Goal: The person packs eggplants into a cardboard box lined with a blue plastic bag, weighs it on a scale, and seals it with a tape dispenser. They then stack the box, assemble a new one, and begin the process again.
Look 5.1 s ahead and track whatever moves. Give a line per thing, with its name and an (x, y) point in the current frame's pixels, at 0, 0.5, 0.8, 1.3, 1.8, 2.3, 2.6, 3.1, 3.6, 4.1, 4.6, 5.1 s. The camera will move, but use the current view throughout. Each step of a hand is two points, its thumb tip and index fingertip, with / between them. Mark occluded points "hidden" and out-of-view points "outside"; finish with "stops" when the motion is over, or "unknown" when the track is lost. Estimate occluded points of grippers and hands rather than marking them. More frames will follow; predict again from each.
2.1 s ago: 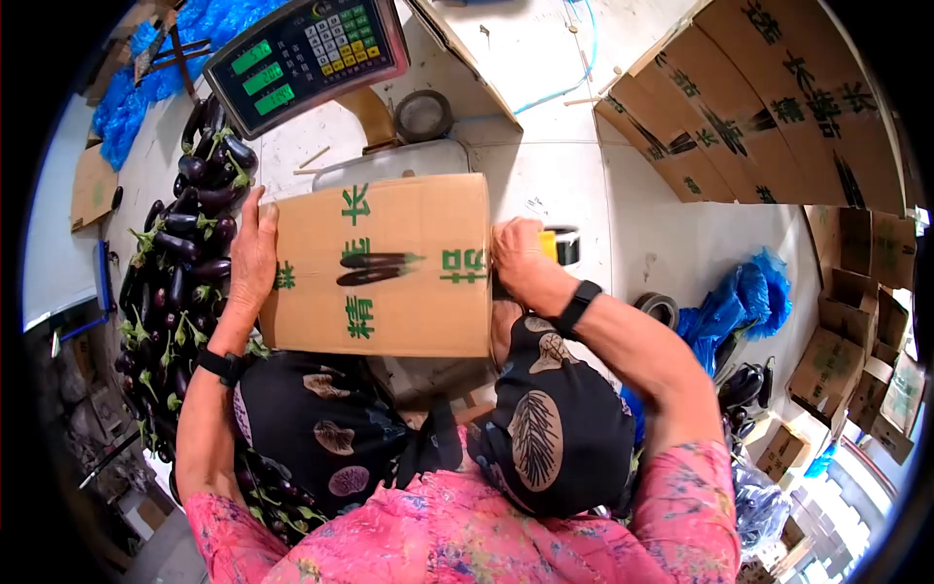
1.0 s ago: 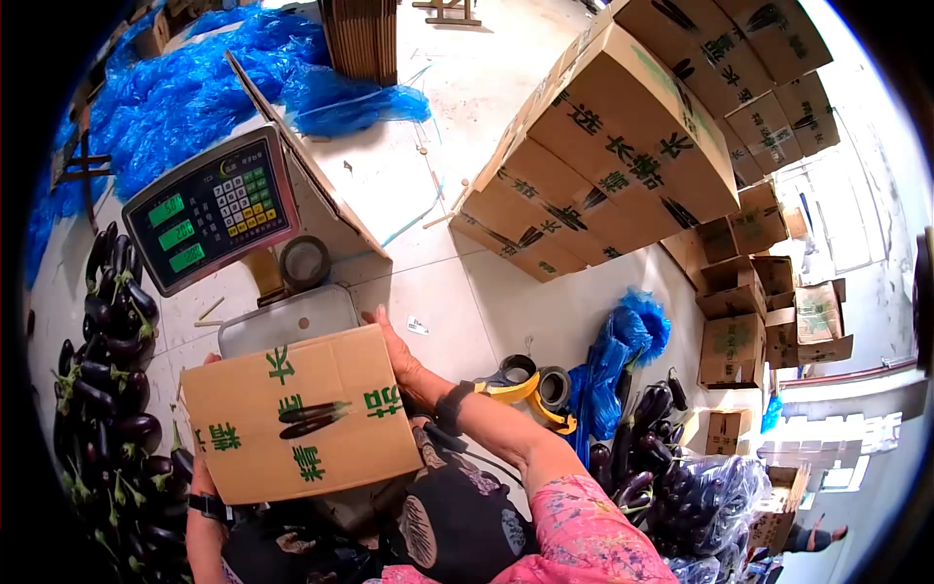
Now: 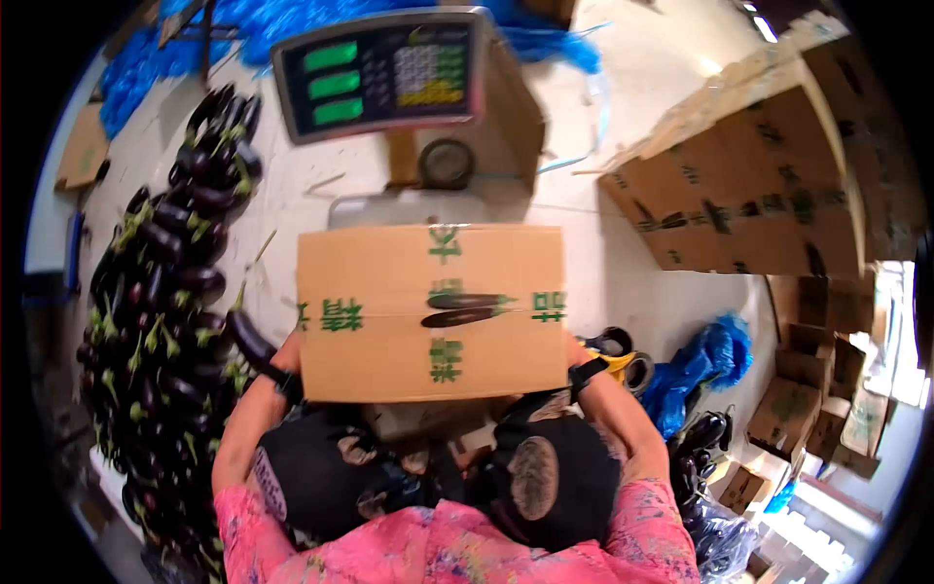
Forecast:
sealed cardboard box of eggplants: (432, 311) (607, 248) (880, 317) hidden hidden (908, 209) stops
empty cardboard box marked 5+: (511, 114) (511, 114) (511, 114) (511, 114) (511, 114) (511, 114) (511, 114) (564, 168) (806, 76) (355, 374) (382, 331) (337, 357)
left hand: (317, 292)/(342, 282) (330, 171)/(381, 182) outside/(708, 30) unknown
right hand: (574, 296)/(539, 300) (716, 282)/(675, 258) (855, 338)/(831, 289) (901, 280)/(900, 266) (873, 252)/(876, 253) (703, 267)/(717, 245) (534, 140)/(562, 90) (618, 212)/(620, 199) (889, 391)/(891, 341) (427, 523)/(425, 488) (419, 462)/(422, 410) (399, 364)/(392, 288)

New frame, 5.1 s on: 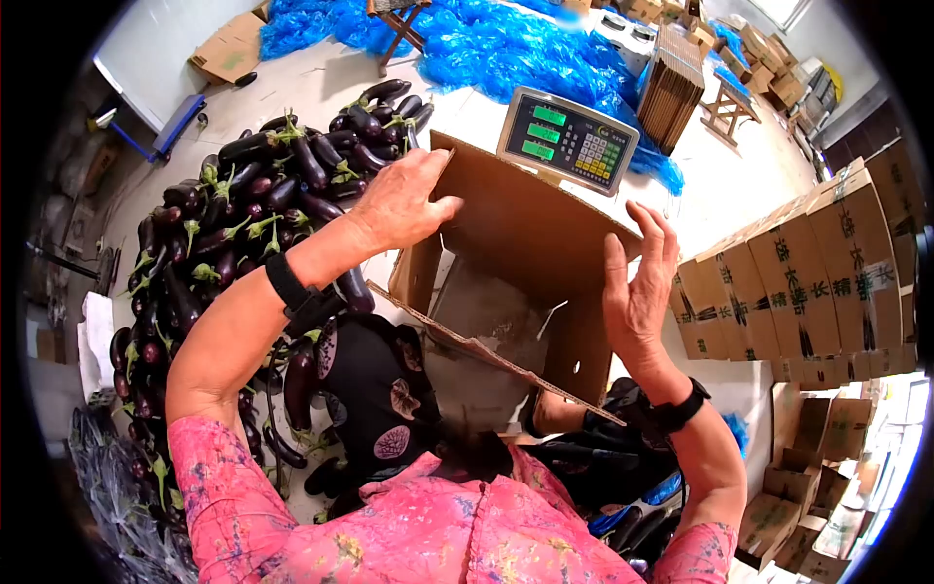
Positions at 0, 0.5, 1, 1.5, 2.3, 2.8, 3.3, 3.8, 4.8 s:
empty cardboard box marked 5+: (511, 277) (514, 288) (530, 279) (516, 283) (525, 281) (532, 285) (563, 279) (557, 306) (522, 284)
left hand: (452, 198)/(447, 158) (477, 237)/(491, 213) (452, 197)/(443, 156) (440, 193)/(434, 165) (481, 190)/(476, 186) (480, 189)/(477, 186) (487, 185)/(481, 187) (514, 206)/(509, 197) (481, 193)/(479, 185)
right hand: (618, 242)/(632, 211) (509, 282)/(493, 237) (514, 283)/(487, 260) (555, 292)/(590, 236) (547, 308)/(561, 256) (604, 382)/(613, 377) (656, 359)/(640, 382) (610, 418)/(614, 420) (680, 379)/(690, 362)

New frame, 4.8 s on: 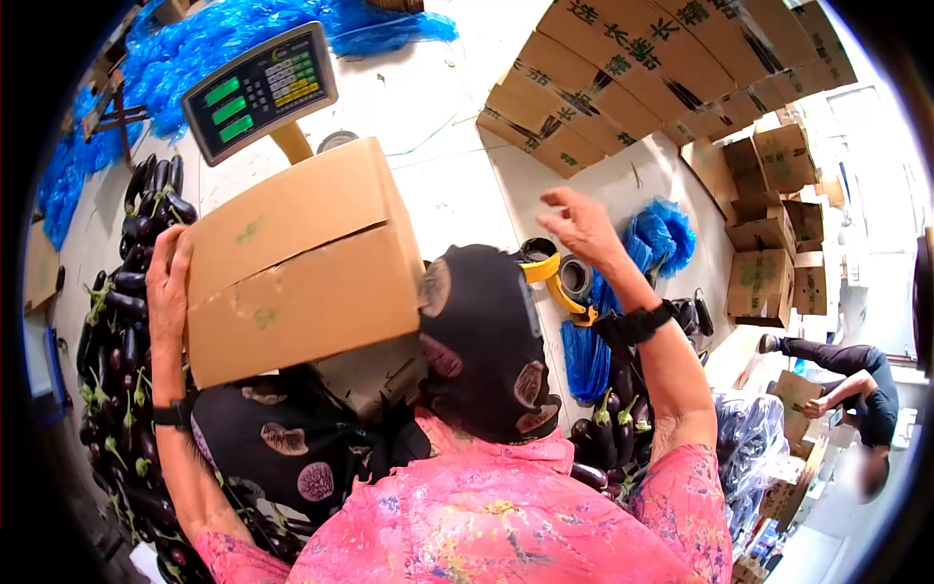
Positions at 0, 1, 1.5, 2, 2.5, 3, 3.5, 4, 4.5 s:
empty cardboard box marked 5+: (299, 266) (297, 269) (291, 280) (276, 286) stops
yellow tape dispenser: (537, 261) (518, 136) (212, 227) (212, 248) (222, 252) (207, 266) (222, 264) (222, 252) (223, 239)
left hand: (183, 242)/(185, 231) (193, 230)/(191, 220) (186, 234)/(190, 224) (119, 282)/(160, 262) (144, 280)/(168, 274) (166, 270)/(173, 267) (129, 313)/(136, 317) (124, 298)/(129, 298) (140, 275)/(143, 280)
right hand: (541, 225)/(544, 196) (518, 154)/(522, 132) (242, 269)/(229, 192) (255, 293)/(224, 210) (267, 288)/(226, 209) (253, 295)/(210, 221) (269, 296)/(224, 213) (259, 284)/(226, 207) (261, 281)/(234, 200)

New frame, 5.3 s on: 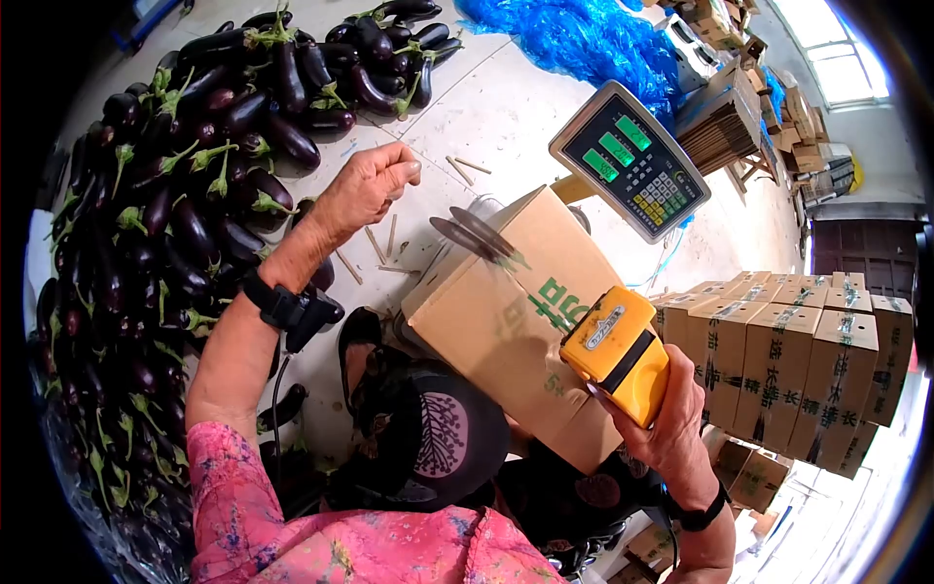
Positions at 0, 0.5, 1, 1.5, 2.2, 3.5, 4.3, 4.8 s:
empty cardboard box marked 5+: (522, 324) (519, 323) (520, 320) (532, 330) (572, 354) (608, 379) (626, 371) (583, 336)
yellow tape dispenser: (616, 356) (612, 364) (606, 365) (584, 350) (645, 406) (584, 410) (565, 415) (567, 423)
left hand: (418, 167)/(412, 183) (466, 236)/(457, 237) (479, 208)/(477, 211) (567, 220)/(570, 184) (561, 251)/(574, 232) (591, 248)/(596, 216) (584, 230)/(575, 196) (541, 178)/(519, 147)
right hand: (607, 403)/(654, 346) (601, 404)/(643, 344) (603, 404)/(640, 342) (609, 404)/(645, 345) (672, 459)/(704, 428) (630, 448)/(644, 431) (601, 403)/(607, 404) (590, 346)/(573, 335)

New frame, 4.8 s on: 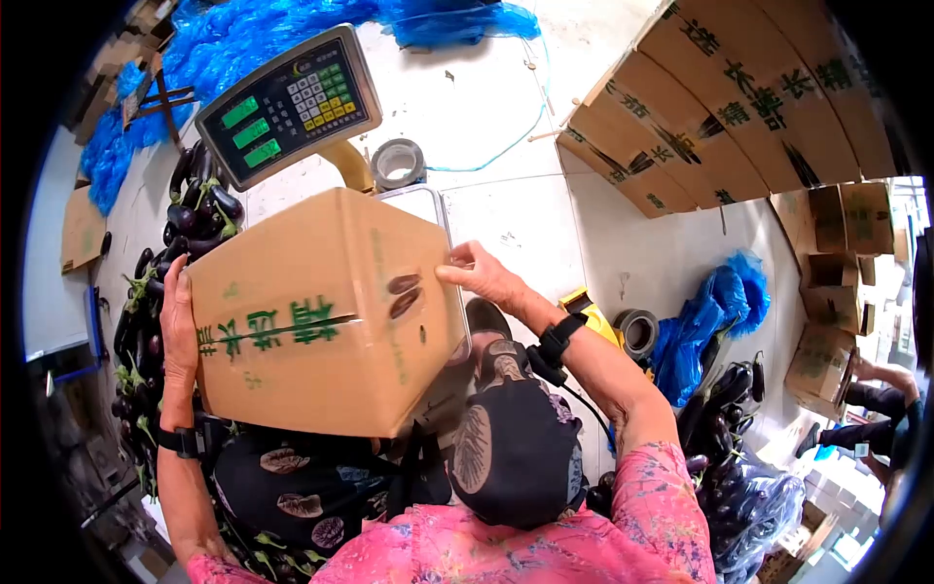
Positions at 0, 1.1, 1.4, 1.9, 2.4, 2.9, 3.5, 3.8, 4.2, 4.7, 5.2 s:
empty cardboard box marked 5+: (321, 314) (326, 339) (341, 332) (377, 332) (354, 333) stops
blue plastic bag: hidden hidden hidden hidden hidden (628, 409) (604, 441) (619, 471) (581, 551) (433, 442) (362, 457)
left hand: (181, 275)/(186, 254) (235, 347)/(204, 299) (220, 346)/(227, 317) (272, 315)/(298, 308) (238, 325)/(264, 329) (226, 368)/(223, 345) (388, 476)/(410, 427) (575, 536)/(616, 511) (580, 539)/(596, 517) (298, 403)/(296, 390) (353, 441)/(361, 410)
right hand: (436, 270)/(449, 261) (309, 480)/(281, 463) (346, 294)/(368, 255) (422, 263)/(423, 259) (521, 418)/(522, 389) (628, 417)/(643, 413) (628, 455)/(629, 460) (644, 463)/(637, 461) (598, 544)/(596, 527) (608, 455)/(610, 440) (347, 463)/(364, 436)

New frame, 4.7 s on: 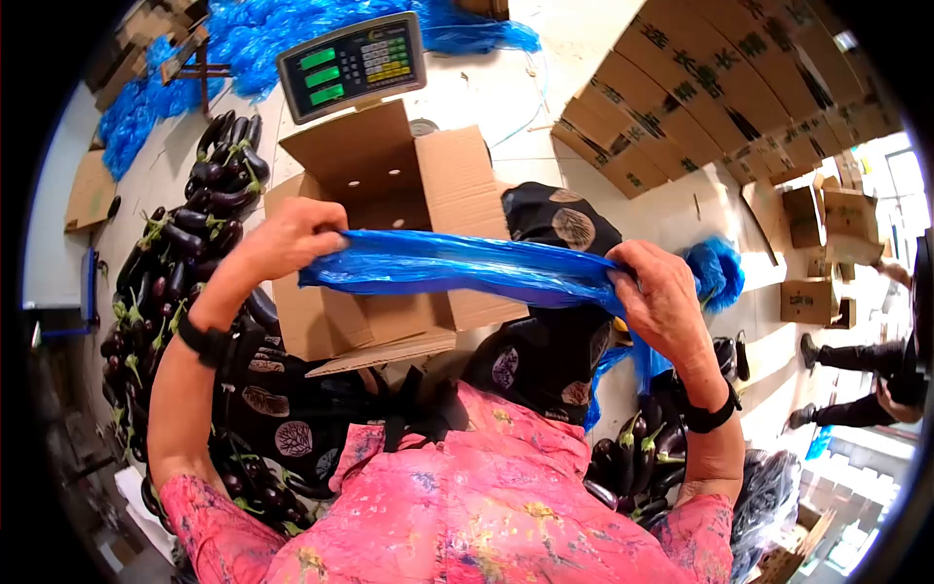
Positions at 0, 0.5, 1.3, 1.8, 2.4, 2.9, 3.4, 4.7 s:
blue plastic bag: (467, 266) (410, 258) (428, 248) (412, 250) (343, 218) (288, 291) (253, 307) (319, 170)
left hand: (343, 249)/(342, 243) (406, 241)/(413, 228) (360, 219)/(360, 209) (387, 211)/(395, 222) (260, 208)/(268, 204) (154, 275)/(156, 280) (164, 251)/(174, 257) (233, 177)/(241, 171)
right hand: (612, 276)/(610, 266) (408, 232)/(416, 236) (412, 251)/(403, 245) (396, 234)/(406, 223) (442, 186)/(439, 157) (579, 181)/(583, 185) (271, 273)/(274, 220) (389, 68)/(391, 68)

